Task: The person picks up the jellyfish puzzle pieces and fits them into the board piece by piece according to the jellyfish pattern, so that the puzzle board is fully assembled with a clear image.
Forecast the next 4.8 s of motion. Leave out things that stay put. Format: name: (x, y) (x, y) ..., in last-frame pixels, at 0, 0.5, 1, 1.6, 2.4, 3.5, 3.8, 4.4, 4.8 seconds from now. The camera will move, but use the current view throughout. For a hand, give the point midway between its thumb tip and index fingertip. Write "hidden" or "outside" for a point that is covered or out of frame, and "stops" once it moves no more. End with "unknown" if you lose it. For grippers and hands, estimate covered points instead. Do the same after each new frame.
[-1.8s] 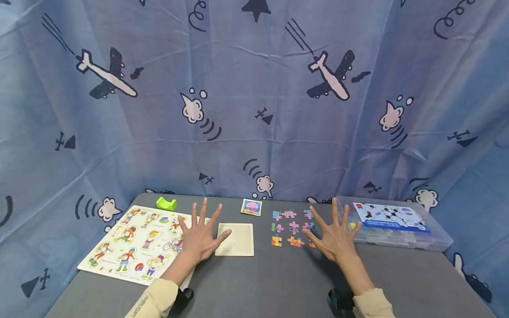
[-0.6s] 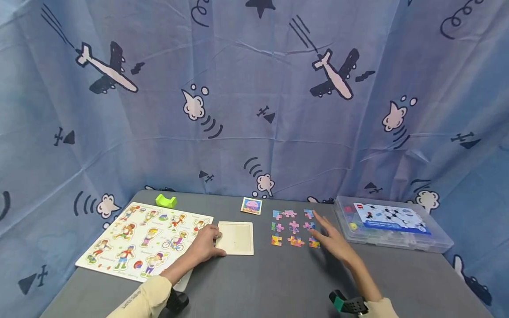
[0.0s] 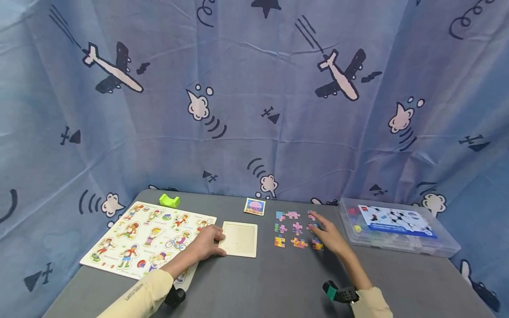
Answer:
blue and pink corner puzzle piece: (280, 216) (280, 216) (280, 216) (280, 216) (280, 216) (277, 216) (276, 219) (265, 226) (258, 228)
right hand: (319, 218) (310, 213) (299, 213) (293, 214) (291, 214) (290, 214) (288, 216) (278, 222) (271, 224)

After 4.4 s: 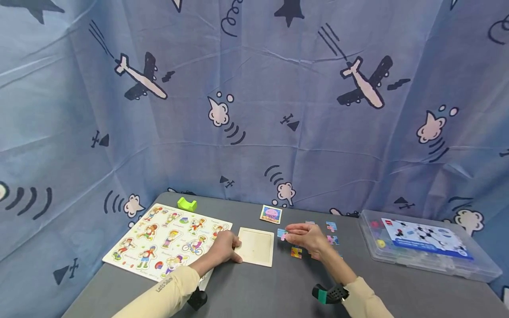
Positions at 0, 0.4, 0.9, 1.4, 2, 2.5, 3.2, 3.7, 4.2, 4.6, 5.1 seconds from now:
blue and pink corner puzzle piece: (282, 234) (275, 236) (264, 236) (257, 235) (249, 236) stops
right hand: (295, 231) (287, 233) (278, 234) (270, 233) (261, 234) (260, 234) (259, 235) (259, 234) (274, 228) (292, 226) (316, 224)

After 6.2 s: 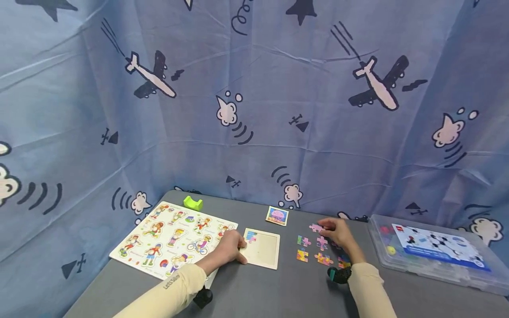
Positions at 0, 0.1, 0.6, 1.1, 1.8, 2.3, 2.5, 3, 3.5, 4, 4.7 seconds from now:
pink edge puzzle piece: (317, 228) (316, 228) (317, 225) (316, 227) (308, 235) (298, 240) (295, 240) (285, 241) (272, 238) (265, 237) (263, 237)
right hand: (328, 228) (328, 228) (330, 226) (328, 227) (320, 234) (311, 239) (308, 240) (296, 239) (284, 238) (278, 237) (275, 237)

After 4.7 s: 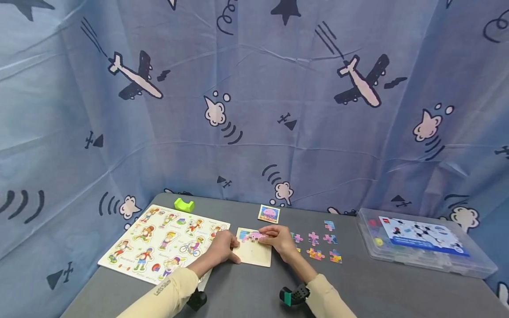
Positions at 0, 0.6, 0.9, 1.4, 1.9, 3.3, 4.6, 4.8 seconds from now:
right hand: (268, 235) (266, 235) (265, 235) (265, 236) (265, 235) (272, 233) (341, 223) (342, 224)

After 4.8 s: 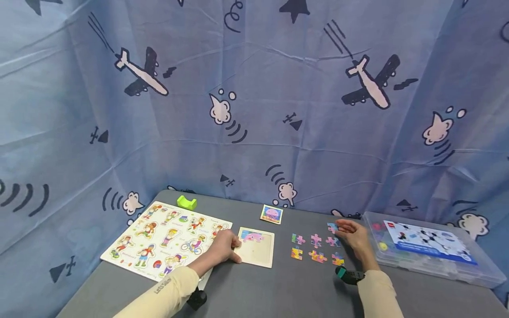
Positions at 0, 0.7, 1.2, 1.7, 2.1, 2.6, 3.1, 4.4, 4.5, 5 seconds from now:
blue and pink corner puzzle piece: (332, 227) (332, 228) (335, 228) (334, 230) (328, 231) (319, 234) (309, 237) (276, 238) (274, 238) (268, 239)
right hand: (345, 227) (344, 228) (347, 228) (344, 231) (338, 232) (331, 234) (320, 237) (289, 236) (286, 236) (281, 237)

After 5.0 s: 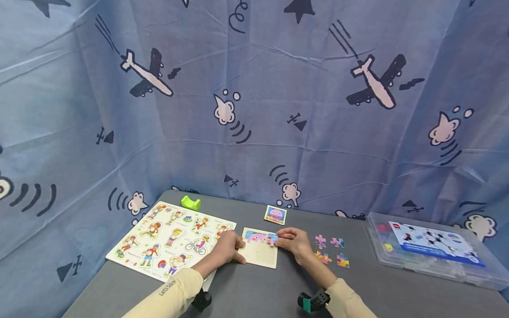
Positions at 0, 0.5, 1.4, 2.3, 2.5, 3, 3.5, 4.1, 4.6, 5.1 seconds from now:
green and pink puzzle piece: (302, 239) (302, 239) (302, 239) (302, 239) (302, 239) (302, 239) (302, 239) (302, 236) (298, 239) (289, 242)
right hand: (285, 237) (282, 239) (284, 236) (306, 237) (316, 236) (318, 239) (314, 240) (314, 236) (310, 238) (301, 242)

